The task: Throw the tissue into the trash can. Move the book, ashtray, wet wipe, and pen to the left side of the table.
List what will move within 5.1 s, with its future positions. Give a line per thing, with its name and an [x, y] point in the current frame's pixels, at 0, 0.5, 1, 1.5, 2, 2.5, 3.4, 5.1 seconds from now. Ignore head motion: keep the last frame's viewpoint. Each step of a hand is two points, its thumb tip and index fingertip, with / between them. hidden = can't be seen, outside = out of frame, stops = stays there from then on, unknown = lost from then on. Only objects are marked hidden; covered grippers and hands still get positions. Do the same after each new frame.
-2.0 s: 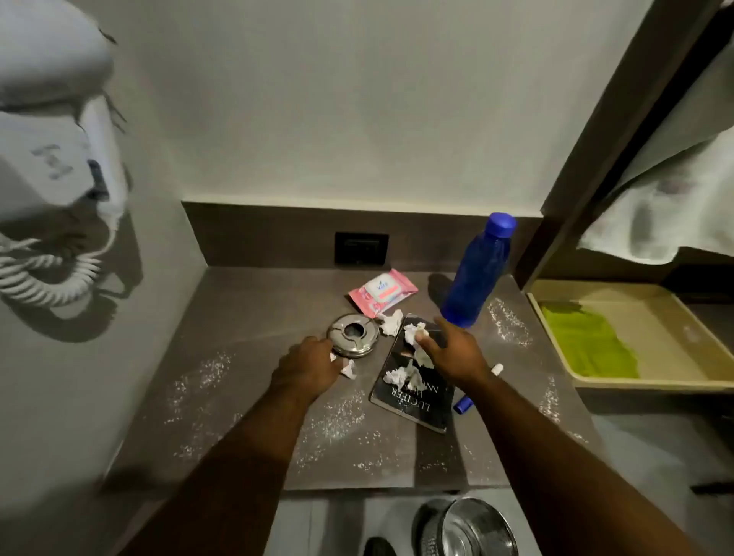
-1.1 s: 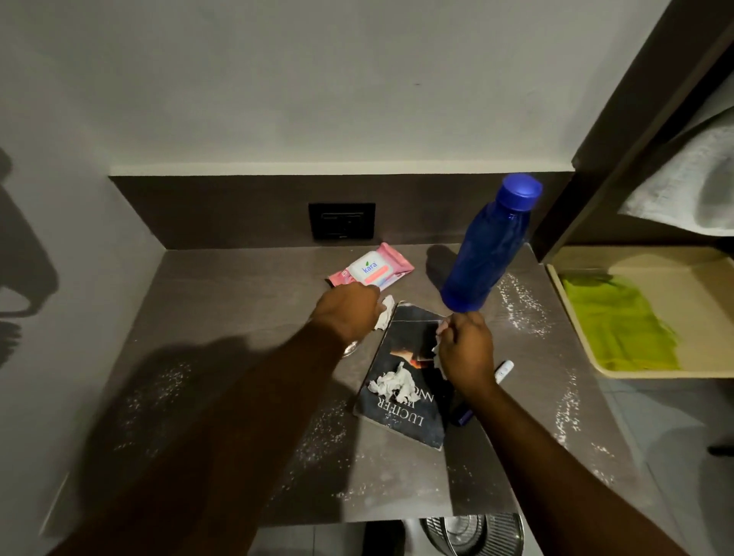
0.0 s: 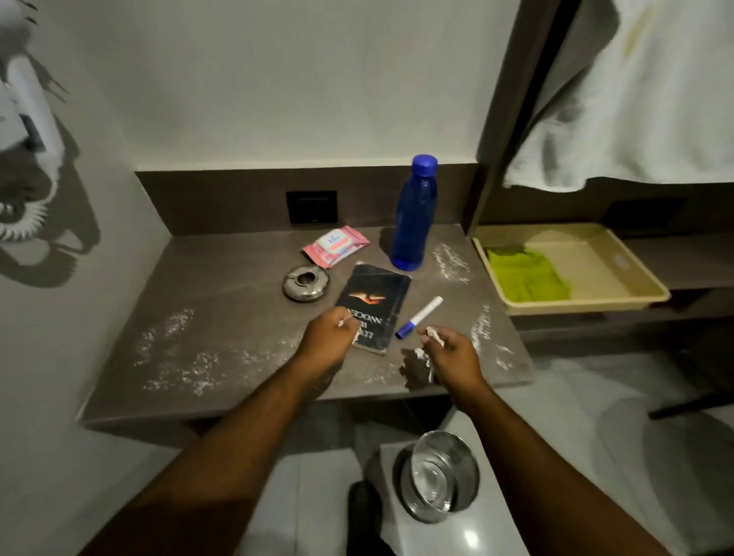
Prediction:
crumpled white tissues: [350, 324] [397, 415] [428, 474] [428, 481] [428, 481] [428, 481] [428, 481] hidden
crumpled white tissues: [428, 350] [495, 497] [447, 467] [440, 484] [440, 484] [440, 484] [440, 484] hidden
black paperback book: [372, 305] [372, 305] [372, 305] [372, 305] [372, 305] [369, 306] [365, 308] [189, 273]
left hand: [352, 321]/[358, 331] [442, 447]/[445, 470] [433, 466]/[439, 475] [430, 474]/[421, 492] [327, 349]/[326, 365] [342, 309]/[335, 304] [348, 320]/[329, 311] [178, 301]/[171, 280]
right hand: [427, 339]/[419, 334] [508, 451]/[510, 484] [471, 453]/[455, 462] [512, 458]/[484, 473] [431, 337]/[413, 365] [382, 286]/[388, 283] [373, 261]/[383, 271] [181, 281]/[188, 268]

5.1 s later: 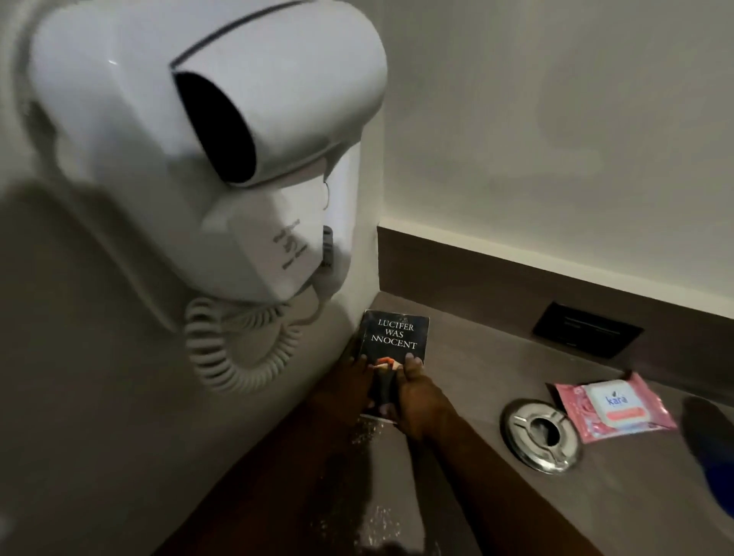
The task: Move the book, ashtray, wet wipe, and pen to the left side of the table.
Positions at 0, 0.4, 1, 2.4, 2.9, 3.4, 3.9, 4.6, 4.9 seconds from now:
black paperback book: [390, 359] [393, 333] [379, 348] stops
round metal ashtray: [541, 436] [541, 436] [535, 428] [461, 334] stops
pink wet wipe pack: [615, 407] [615, 407] [615, 407] [613, 408] [630, 402] [517, 348] [385, 315] [376, 328] [376, 328]
white marker pen with blue cap: outside outside outside outside outside [578, 417] [415, 330] [400, 340] [400, 340]
blue water bottle: [723, 484] [723, 484] [723, 484] [723, 484] [723, 484] [723, 484] [723, 484] [723, 484] outside
left hand: [372, 402]/[370, 364] [362, 372]/[366, 340] [430, 382]/[434, 378] [520, 377]/[516, 366] [641, 457]/[641, 402] [533, 370]/[513, 321] [394, 332]/[373, 320] [495, 342]/[475, 330] outside/[696, 389]
right hand: [383, 381]/[392, 356] [384, 367]/[381, 332] [546, 414]/[565, 413] [628, 429]/[625, 427] outside [566, 414]/[569, 430] [405, 337]/[416, 344] [654, 310]/[644, 322] outside

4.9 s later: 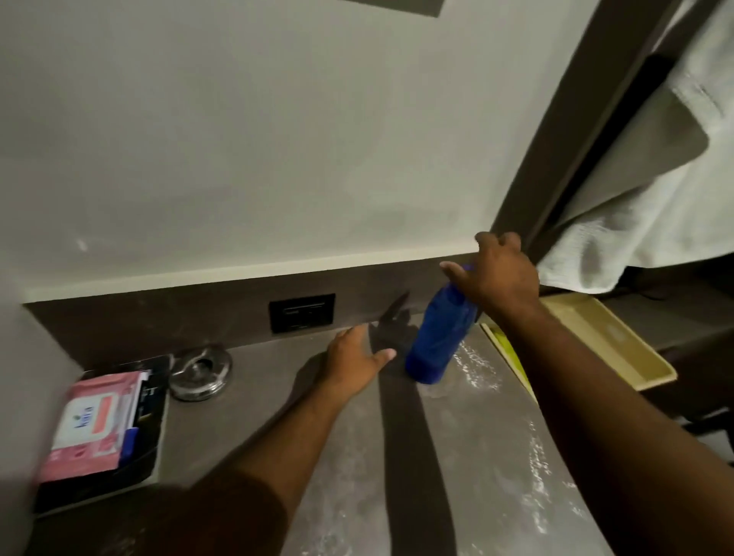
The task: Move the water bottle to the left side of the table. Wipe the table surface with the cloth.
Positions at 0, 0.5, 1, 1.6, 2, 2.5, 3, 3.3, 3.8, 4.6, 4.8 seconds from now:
blue water bottle: [445, 321] [416, 318] [210, 369] [169, 382] [168, 384] [175, 390] stops
yellow-green cloth: [505, 346] [505, 346] [505, 346] [505, 346] [505, 346] [505, 346] [505, 346] [536, 365] [529, 361] [395, 433] [318, 487]
left hand: [393, 348]/[366, 321] [428, 354]/[398, 323] [250, 412]/[203, 365] [202, 422]/[147, 387] [219, 471]/[207, 466] [415, 495]/[397, 491] [568, 384]/[567, 392] [546, 368]/[528, 362] [547, 349]/[541, 352] [413, 446]/[400, 418] [307, 526]/[301, 491]
right hand: [444, 263]/[481, 243] [403, 285]/[414, 261] [152, 336]/[169, 298] [108, 368]/[125, 323] [275, 380]/[305, 331] [539, 449]/[556, 429] [620, 366]/[627, 365] [573, 352]/[579, 353] [563, 349]/[558, 351] [458, 418]/[438, 393] [379, 478]/[357, 434]

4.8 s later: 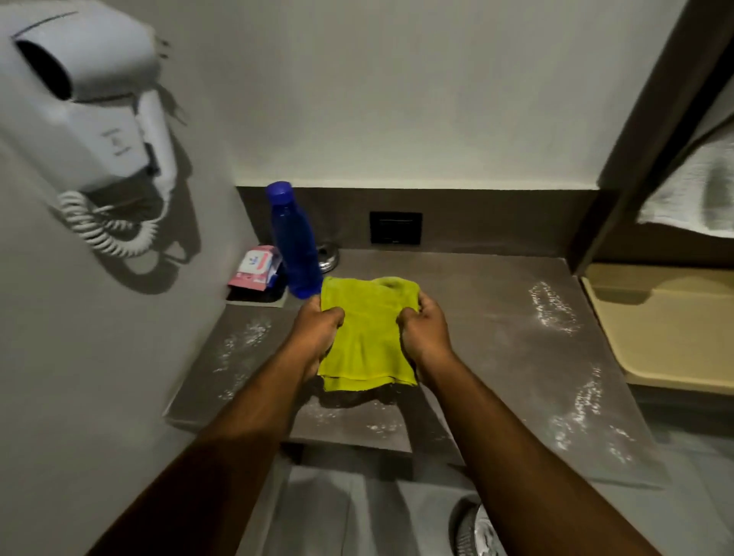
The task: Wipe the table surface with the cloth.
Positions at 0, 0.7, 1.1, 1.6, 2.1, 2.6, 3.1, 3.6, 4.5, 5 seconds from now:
yellow-green cloth: [368, 332] [368, 387] [451, 421] [446, 396] [570, 432] [595, 429] [597, 418] [584, 437] [450, 344] [451, 291]
left hand: [342, 317]/[345, 299] [322, 330]/[321, 314] [358, 324]/[355, 301] [358, 322]/[355, 300] [410, 332]/[409, 307] [413, 328]/[407, 300] [414, 329]/[406, 298] [417, 332]/[407, 299] [377, 305]/[374, 291] [384, 303]/[378, 286]
right hand: [400, 314]/[397, 293] [325, 370]/[346, 349] [410, 397]/[430, 370] [403, 365]/[433, 342] [527, 407]/[548, 378] [550, 397]/[575, 374] [554, 393]/[573, 367] [541, 406]/[569, 383] [412, 326]/[424, 304] [422, 276]/[425, 260]

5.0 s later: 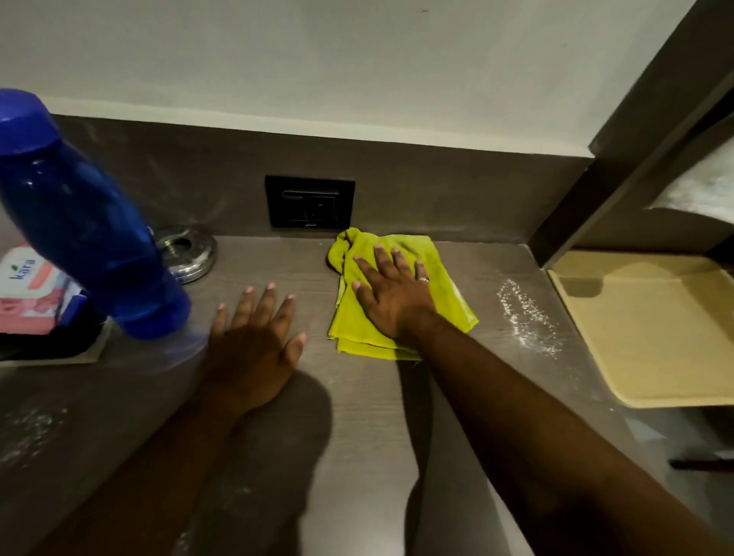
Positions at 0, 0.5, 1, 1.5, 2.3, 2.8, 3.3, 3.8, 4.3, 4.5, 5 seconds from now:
yellow-green cloth: [393, 295] [507, 282] [534, 317] outside [506, 304] [481, 373] [501, 371] [391, 313] [415, 341] [389, 321] [222, 407]
left hand: [300, 337]/[287, 301] [399, 322]/[358, 293] [404, 323]/[368, 279] [440, 378]/[400, 323] [386, 333]/[350, 297] [357, 319]/[334, 280] [356, 319]/[333, 281] [294, 308]/[280, 284] [474, 327]/[442, 292] [451, 316]/[414, 275] [288, 385]/[274, 334]
right hand: [357, 283]/[358, 255] [483, 272]/[475, 249] [514, 310]/[501, 283] [598, 537]/[568, 474] [474, 289]/[473, 264] [442, 363]/[431, 328] [461, 344]/[469, 312] [349, 304]/[357, 271] [504, 313]/[496, 308] [469, 319]/[468, 306] [374, 350]/[387, 343]

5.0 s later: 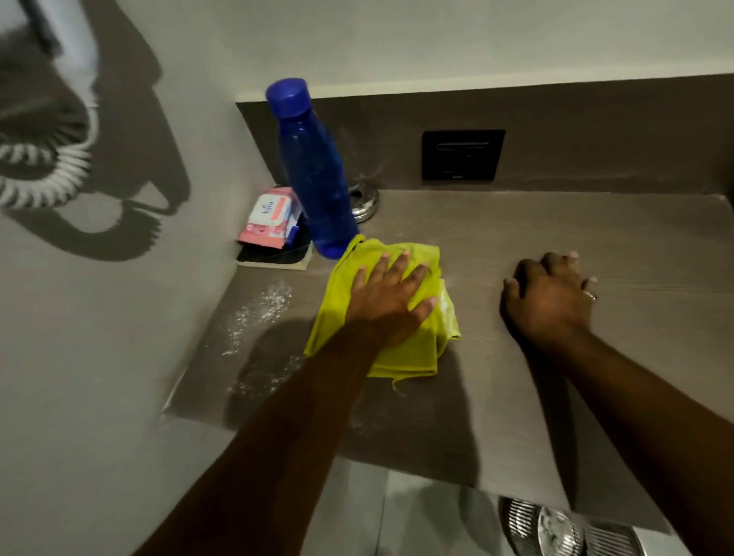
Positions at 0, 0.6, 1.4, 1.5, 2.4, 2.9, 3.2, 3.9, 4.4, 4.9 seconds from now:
yellow-green cloth: [383, 310] [296, 328] [240, 348] [226, 377] [414, 405] [229, 371] [260, 381] [520, 411] [589, 403] [591, 391]
left hand: [434, 300]/[424, 262] [344, 318]/[340, 276] [279, 337]/[266, 303] [270, 364]/[258, 331] [465, 421]/[456, 357] [275, 361]/[263, 326] [311, 369]/[291, 318] [603, 434]/[567, 359] [596, 374]/[526, 328] [561, 335]/[541, 330]
right hand: [513, 283]/[526, 282] [442, 293]/[458, 266] [426, 301]/[444, 269] [426, 301]/[444, 270] [499, 304]/[516, 284] [452, 303]/[472, 278] [451, 299]/[471, 275] [652, 328]/[667, 307] [648, 363]/[670, 380] [663, 359]/[658, 366]

